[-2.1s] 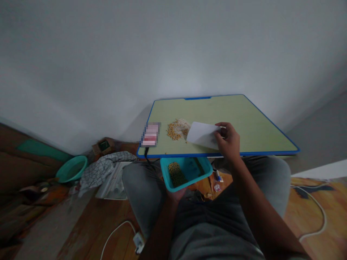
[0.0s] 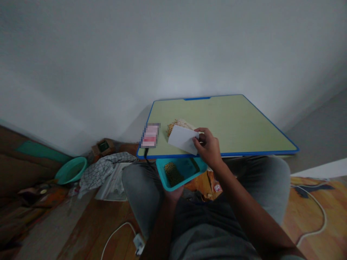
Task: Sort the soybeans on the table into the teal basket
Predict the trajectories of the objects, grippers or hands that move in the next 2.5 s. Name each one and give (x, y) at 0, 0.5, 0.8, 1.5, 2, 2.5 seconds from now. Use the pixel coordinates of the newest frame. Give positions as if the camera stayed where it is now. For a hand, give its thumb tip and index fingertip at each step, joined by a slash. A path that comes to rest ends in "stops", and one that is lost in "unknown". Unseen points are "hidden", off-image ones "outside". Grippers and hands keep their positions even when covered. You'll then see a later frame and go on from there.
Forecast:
white plastic card: (184, 139) (194, 131) (195, 128) (198, 128) (196, 130) (195, 131)
right hand: (193, 140)/(195, 133) (204, 132)/(205, 125) (205, 130)/(207, 123) (207, 130)/(210, 124) (206, 131)/(208, 125) (206, 132)/(208, 126)

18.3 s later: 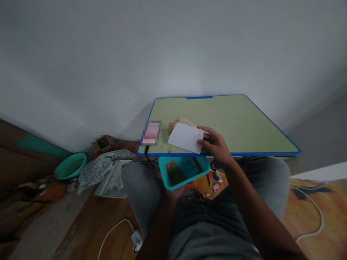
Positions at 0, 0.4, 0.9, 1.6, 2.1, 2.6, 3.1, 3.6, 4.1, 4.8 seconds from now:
white plastic card: (186, 137) (186, 140) (186, 142) (186, 143) (185, 141) (185, 143) (184, 142) (183, 143) (178, 136) (189, 138)
right hand: (198, 141)/(196, 128) (198, 142)/(195, 130) (197, 143)/(194, 131) (198, 144)/(195, 132) (197, 143)/(193, 131) (196, 144)/(193, 133) (195, 144)/(191, 132) (196, 144)/(191, 132) (189, 139)/(185, 125) (201, 143)/(201, 130)

